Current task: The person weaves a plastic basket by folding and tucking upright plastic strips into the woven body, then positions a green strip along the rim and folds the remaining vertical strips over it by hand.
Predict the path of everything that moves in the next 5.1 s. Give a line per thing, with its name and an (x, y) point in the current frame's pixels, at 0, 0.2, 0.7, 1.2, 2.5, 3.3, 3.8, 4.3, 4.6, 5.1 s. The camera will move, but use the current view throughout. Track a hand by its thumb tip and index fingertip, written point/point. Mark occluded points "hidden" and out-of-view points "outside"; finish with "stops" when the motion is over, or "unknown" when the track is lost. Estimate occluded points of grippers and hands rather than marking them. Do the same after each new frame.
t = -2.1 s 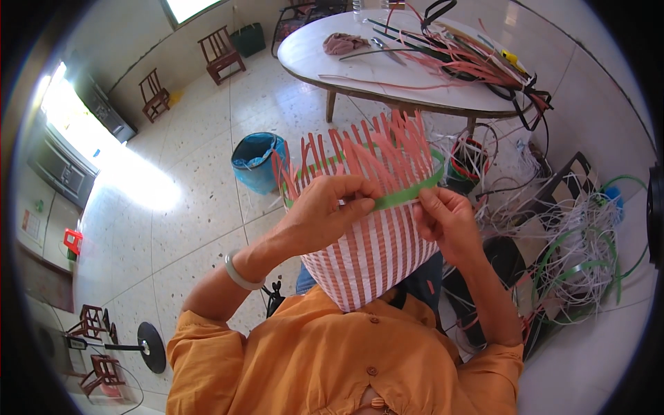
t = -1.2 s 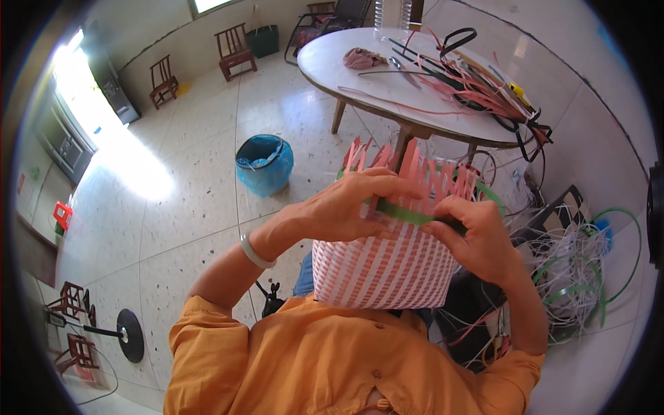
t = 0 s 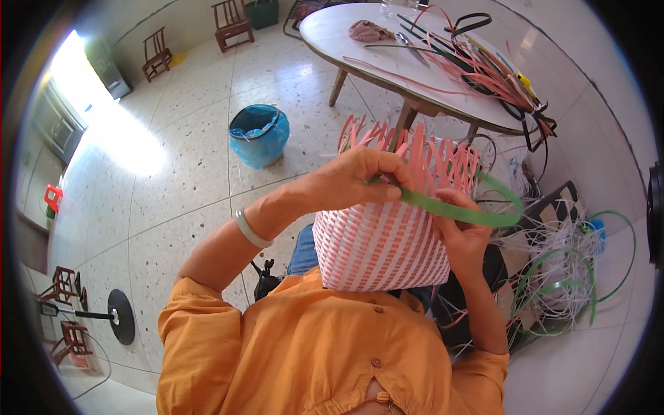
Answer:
green plastic rim strip: (446, 210) (452, 222) (454, 241) (456, 250) (433, 236) (432, 212) (413, 210) (406, 209) (407, 209) (402, 219)
left hand: (398, 198)/(404, 195) (400, 207)/(409, 202) (401, 222)/(416, 216) (403, 234)/(420, 228) (377, 221)/(411, 213) (386, 207)/(409, 195) (389, 200)/(392, 195) (389, 197)/(381, 196) (385, 200)/(386, 195) (385, 209)/(379, 200)
right hand: (436, 208)/(437, 196) (438, 190)/(442, 179) (429, 168)/(430, 160) (424, 160)/(420, 152) (446, 239)/(452, 236) (447, 232)/(452, 231) (432, 217)/(436, 209) (430, 217)/(433, 212) (428, 219)/(433, 213) (423, 229)/(429, 224)

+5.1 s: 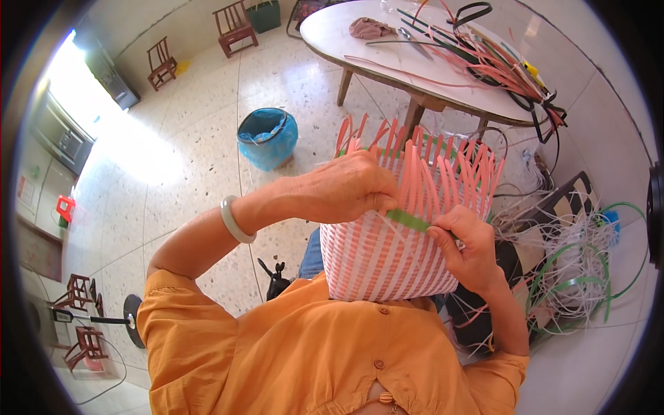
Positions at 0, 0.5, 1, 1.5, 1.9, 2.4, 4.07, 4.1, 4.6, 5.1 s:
green plastic rim strip: (409, 220) (415, 210) (415, 206) (414, 210) (410, 212) (411, 217) (427, 206) (429, 207) (432, 209) (430, 214)
left hand: (391, 210)/(385, 201) (392, 208)/(387, 195) (390, 211)/(385, 211) (386, 215)/(385, 215) (385, 215)/(382, 213) (385, 216)/(383, 215) (392, 208)/(386, 207) (392, 209)/(387, 209) (391, 206)/(386, 209) (388, 209)/(382, 210)
right hand: (432, 230)/(438, 224) (436, 219)/(442, 212) (437, 206)/(445, 196) (449, 200)/(441, 193) (451, 213)/(445, 204) (448, 230)/(450, 223) (465, 209)/(454, 207) (466, 215)/(455, 208) (471, 211)/(464, 195) (479, 226)/(483, 225)

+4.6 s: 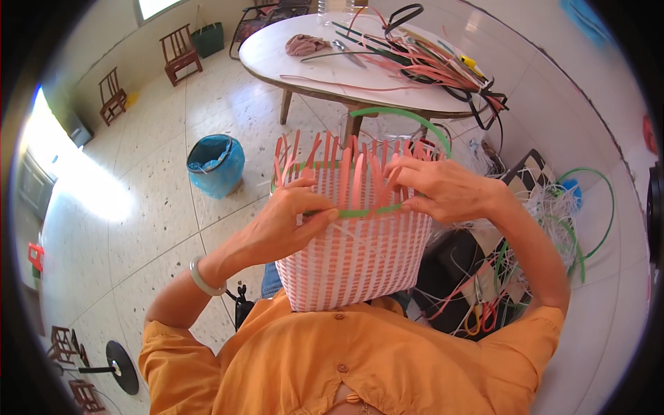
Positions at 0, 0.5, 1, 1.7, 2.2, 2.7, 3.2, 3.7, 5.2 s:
pink and white woven basket: (353, 239) (353, 237) (351, 238) (343, 238) (341, 248) (347, 246) (345, 246) (348, 245) (342, 243)
green plastic rim strip: (371, 212) (369, 216) (370, 209) (360, 201) (390, 203) (398, 201) (387, 201) (400, 188) (393, 201)
left hand: (331, 215)/(327, 218) (328, 218)/(323, 221) (329, 216)/(326, 216) (310, 198)/(303, 206) (368, 211)/(376, 192) (375, 208)/(387, 196) (369, 217)/(376, 218) (374, 221)/(374, 211) (383, 245)/(371, 208)
right hand: (412, 207)/(402, 193) (421, 220)/(425, 218) (409, 208)/(424, 200) (403, 214)/(404, 196) (390, 218)/(394, 205) (417, 202)/(405, 172) (428, 195)/(412, 180) (432, 179)/(436, 167) (421, 204)/(431, 206)

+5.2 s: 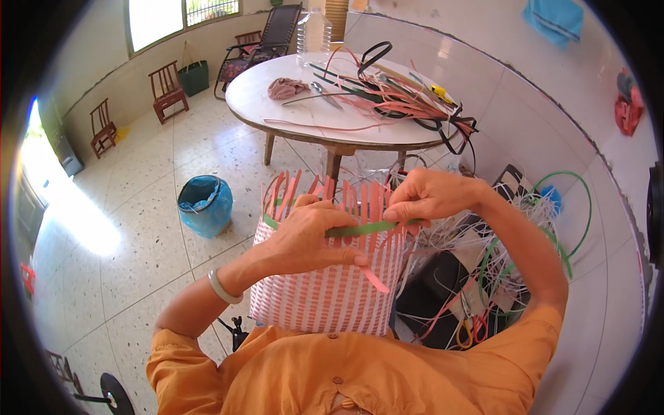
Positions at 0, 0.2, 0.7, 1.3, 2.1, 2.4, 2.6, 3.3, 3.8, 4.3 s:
green plastic rim strip: (368, 228) (369, 238) (378, 233) (372, 230) (352, 243) (340, 241) (339, 244) (329, 238) (329, 243) (329, 245)
left hand: (362, 266)/(350, 236) (360, 259)/(345, 240) (354, 259)/(343, 244) (353, 257)/(336, 244) (340, 276)/(334, 238) (321, 280)/(310, 223) (315, 288)/(306, 231) (305, 272)/(295, 224) (305, 275)/(297, 229) (305, 278)/(297, 231)
right hand: (392, 228)/(403, 229) (404, 237)/(407, 237) (417, 225)/(416, 221) (409, 225)/(415, 231) (372, 265)/(377, 229) (382, 264)/(387, 232) (380, 267)/(386, 235) (364, 256)/(365, 227) (370, 250)/(365, 240) (363, 250)/(357, 246)

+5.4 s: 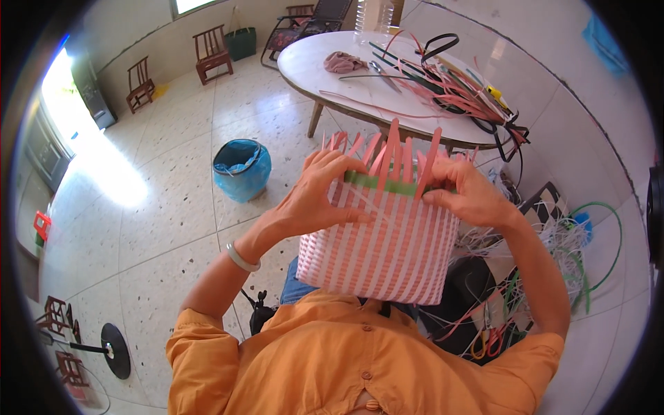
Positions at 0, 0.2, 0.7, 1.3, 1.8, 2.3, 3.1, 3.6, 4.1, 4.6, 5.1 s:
pink and white woven basket: (380, 223) (392, 201) (390, 205) (390, 204) (385, 204) (386, 205) (385, 209) stops
green plastic rim strip: (386, 185) (399, 175) (396, 198) (399, 206) (381, 211) (376, 224) (355, 258) (350, 262) (348, 269) (350, 264) (357, 255)
left hand: (366, 223)/(364, 175) (376, 209)/(376, 164) (370, 221)/(373, 186) (371, 226)/(374, 187) (367, 233)/(370, 197) (360, 240)/(367, 213) (333, 249)/(352, 229) (332, 255)/(347, 242) (335, 256)/(349, 238) (336, 256)/(345, 240) (342, 253)/(353, 237)
right hand: (429, 200)/(418, 191) (437, 191)/(428, 181) (441, 201)/(435, 183) (402, 237)/(405, 224) (397, 225)/(401, 206) (388, 237)/(392, 214) (377, 276)/(370, 258) (369, 277)/(366, 267) (364, 281)/(362, 275) (365, 272)/(363, 268) (370, 261)/(371, 255)

